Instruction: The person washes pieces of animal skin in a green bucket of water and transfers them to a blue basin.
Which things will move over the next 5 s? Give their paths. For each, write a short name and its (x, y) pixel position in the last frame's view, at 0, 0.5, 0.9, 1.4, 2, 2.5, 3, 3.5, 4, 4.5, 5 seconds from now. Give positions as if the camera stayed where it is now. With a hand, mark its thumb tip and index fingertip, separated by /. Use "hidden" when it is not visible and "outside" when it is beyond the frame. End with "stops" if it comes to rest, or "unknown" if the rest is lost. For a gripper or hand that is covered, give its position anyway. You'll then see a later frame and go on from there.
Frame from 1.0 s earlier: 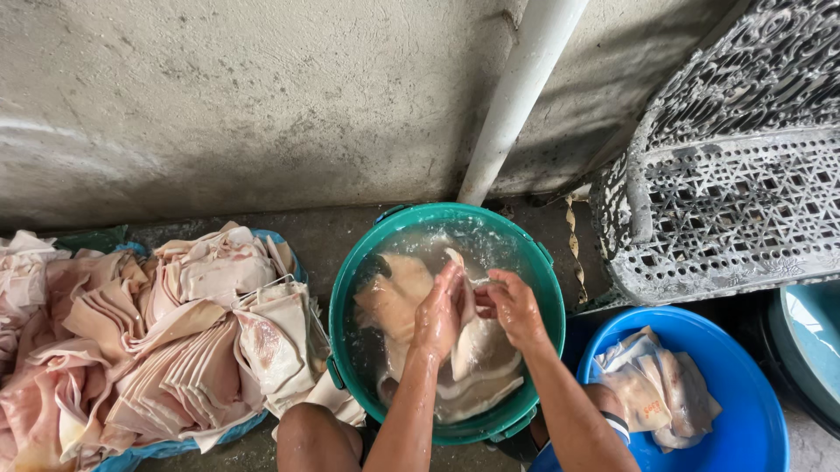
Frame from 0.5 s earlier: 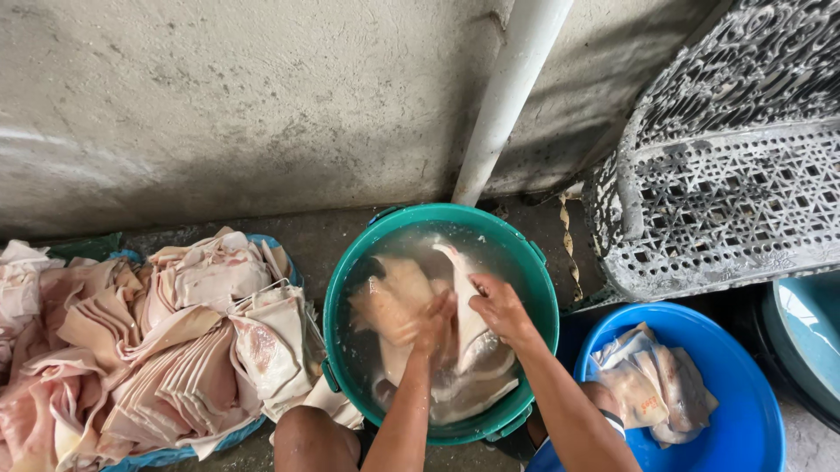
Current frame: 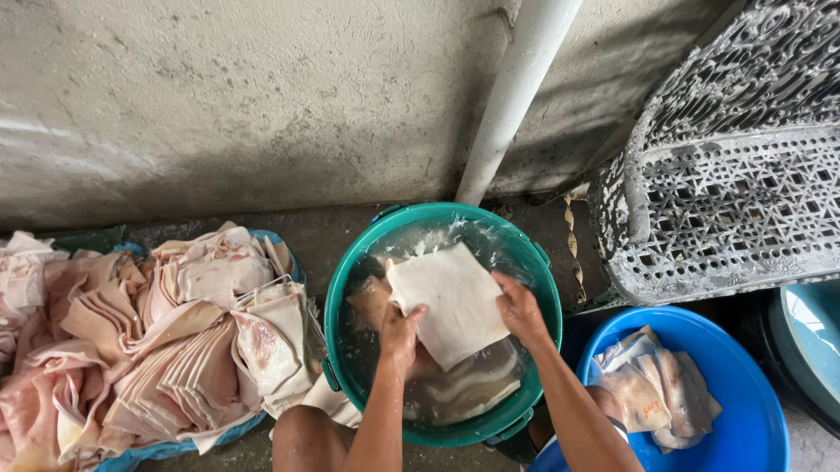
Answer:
pale skin sheet with red stamps: (449, 303) (442, 314) (445, 318) (455, 300) (455, 289) (437, 295) (446, 315) (474, 265) (417, 315) (420, 312) (442, 322)
tan folded skin piece: (371, 302) (371, 302) (371, 302) (371, 302) (371, 302) (371, 302) (375, 310) (414, 315) hidden hidden hidden
left hand: (424, 304)/(414, 292) (409, 309)/(413, 308) (411, 309)/(415, 308) (405, 300)/(420, 298) (411, 289)/(424, 282) (423, 319)/(423, 305) (388, 312)/(384, 317) (400, 314)/(404, 318) (366, 310)/(392, 301) (374, 302)/(399, 299) (405, 311)/(413, 318)
right hand: (499, 294)/(495, 272) (435, 289)/(443, 265) (438, 291)/(441, 283) (415, 334)/(429, 290) (484, 279)/(478, 260) (424, 327)/(413, 306) (470, 295)/(480, 279) (461, 246)/(456, 222) (428, 283)/(446, 257) (428, 291)/(443, 270) (452, 306)/(452, 290)

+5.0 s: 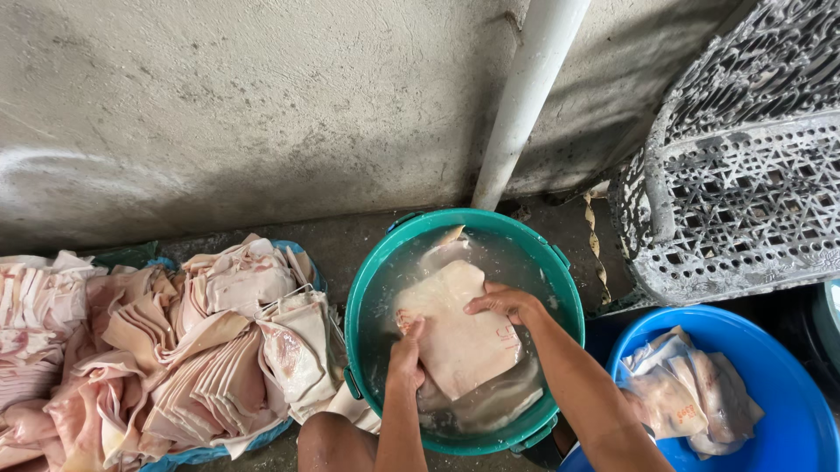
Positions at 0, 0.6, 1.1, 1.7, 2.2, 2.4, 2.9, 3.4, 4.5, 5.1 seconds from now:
pale skin sheet with red stamps: (457, 328) (441, 267) (458, 284) (465, 271) (467, 263) (474, 270) (531, 284) (638, 344) (688, 419) (658, 422)
left hand: (420, 318)/(428, 325) (423, 302)/(418, 272) (443, 303)/(439, 278) (445, 287)/(429, 261) (447, 282)/(430, 255) (453, 286)/(438, 259) (503, 298)/(496, 265) (616, 338)/(617, 307) (682, 407)/(683, 400) (644, 404)/(651, 384)
right hand: (466, 311)/(467, 295) (476, 284)/(469, 245) (481, 302)/(481, 261) (491, 287)/(491, 251) (497, 284)/(497, 245) (504, 289)/(505, 250) (560, 312)/(564, 273) (668, 390)/(679, 365) (694, 444)/(705, 439) (674, 439)/(699, 442)

